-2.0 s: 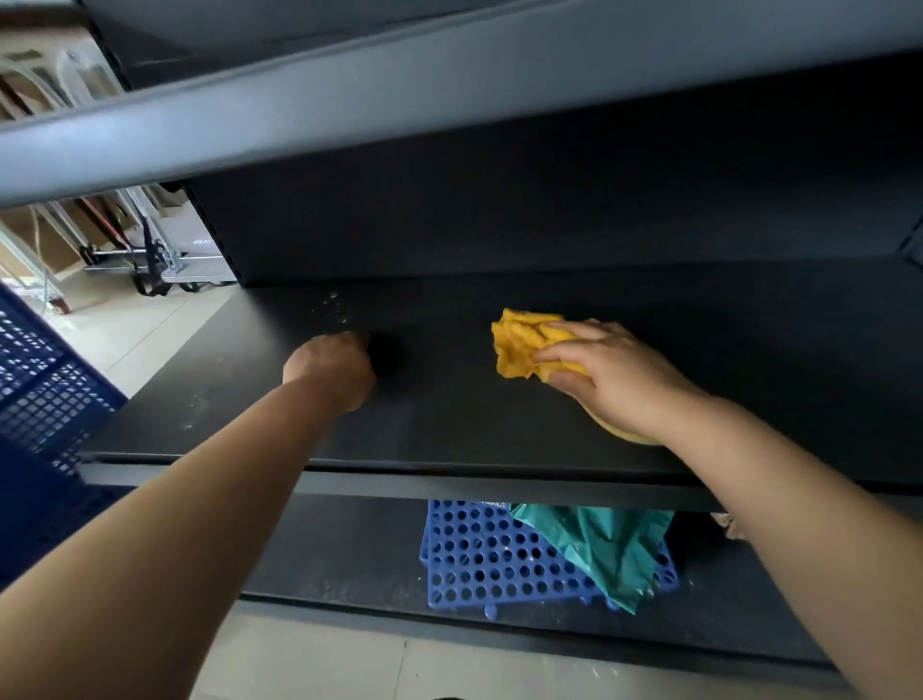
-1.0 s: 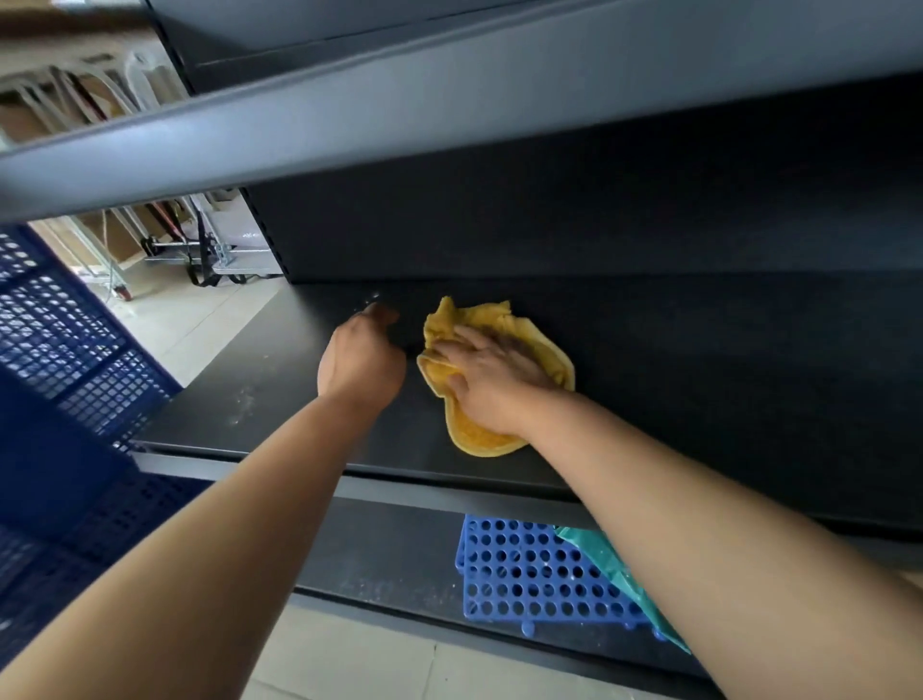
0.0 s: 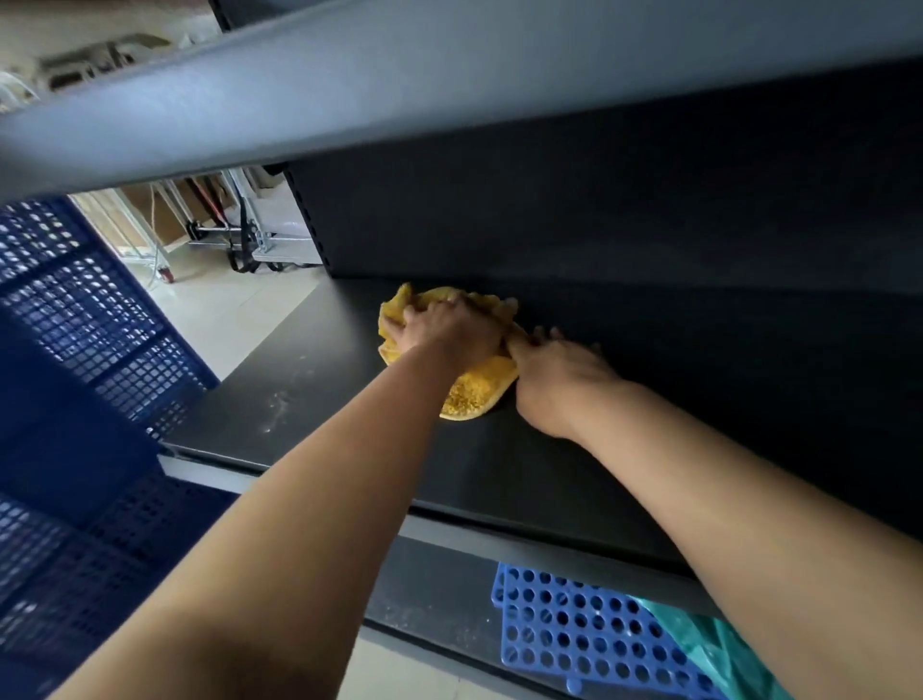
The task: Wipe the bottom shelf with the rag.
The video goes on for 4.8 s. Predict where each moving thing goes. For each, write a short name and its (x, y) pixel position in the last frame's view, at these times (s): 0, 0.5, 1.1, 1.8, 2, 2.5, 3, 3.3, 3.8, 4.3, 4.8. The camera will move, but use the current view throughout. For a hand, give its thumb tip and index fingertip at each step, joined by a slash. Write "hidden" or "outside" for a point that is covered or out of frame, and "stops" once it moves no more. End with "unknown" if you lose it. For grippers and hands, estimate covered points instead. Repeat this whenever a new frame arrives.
yellow rag: (450, 349) (360, 343) (317, 439) (375, 317) (349, 313) (248, 393) (394, 399) (586, 371) outside outside outside
left hand: (517, 320)/(480, 314) (381, 322)/(373, 309) (368, 385)/(303, 361) (403, 315)/(389, 295) (383, 303)/(360, 289) (267, 359)/(250, 350) (437, 364)/(412, 338) (649, 350)/(610, 314) outside outside outside
right hand: (538, 379)/(513, 328) (544, 381)/(497, 333) (521, 381)/(488, 359) (457, 354)/(438, 331) (459, 354)/(442, 331) (466, 352)/(445, 326) (577, 387)/(544, 362) (781, 407)/(740, 377) outside outside outside

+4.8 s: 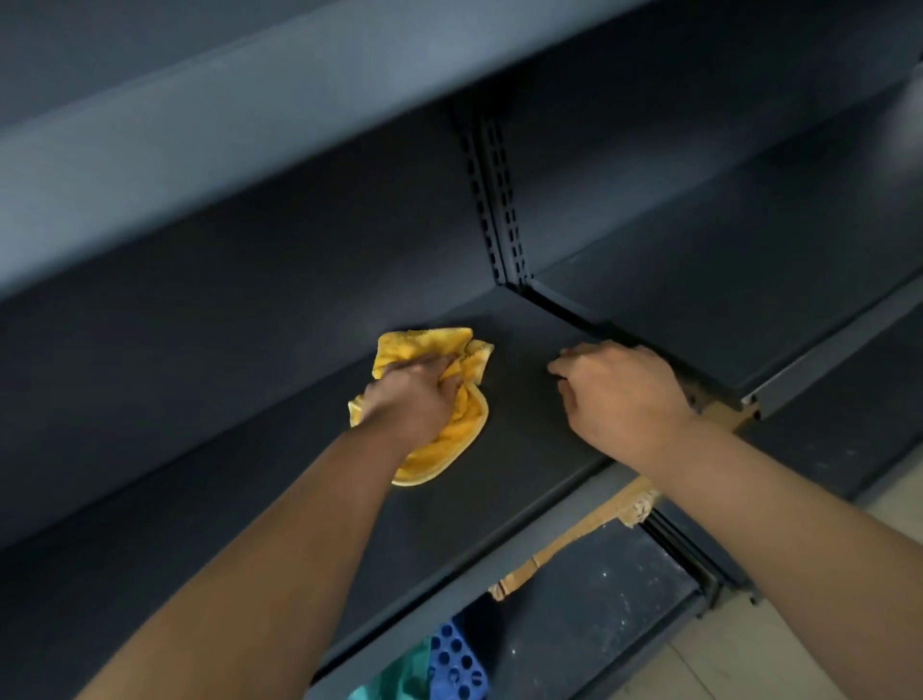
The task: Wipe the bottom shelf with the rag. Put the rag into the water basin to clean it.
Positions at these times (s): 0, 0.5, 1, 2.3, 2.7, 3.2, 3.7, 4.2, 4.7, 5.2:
yellow rag: (425, 400) (484, 371) (657, 335) hidden hidden hidden hidden hidden hidden hidden
left hand: (460, 370)/(455, 357) (500, 347)/(500, 335) (650, 272)/(640, 297) unknown
right hand: (567, 379)/(550, 370) (600, 344)/(579, 340) (795, 295)/(753, 308) unknown

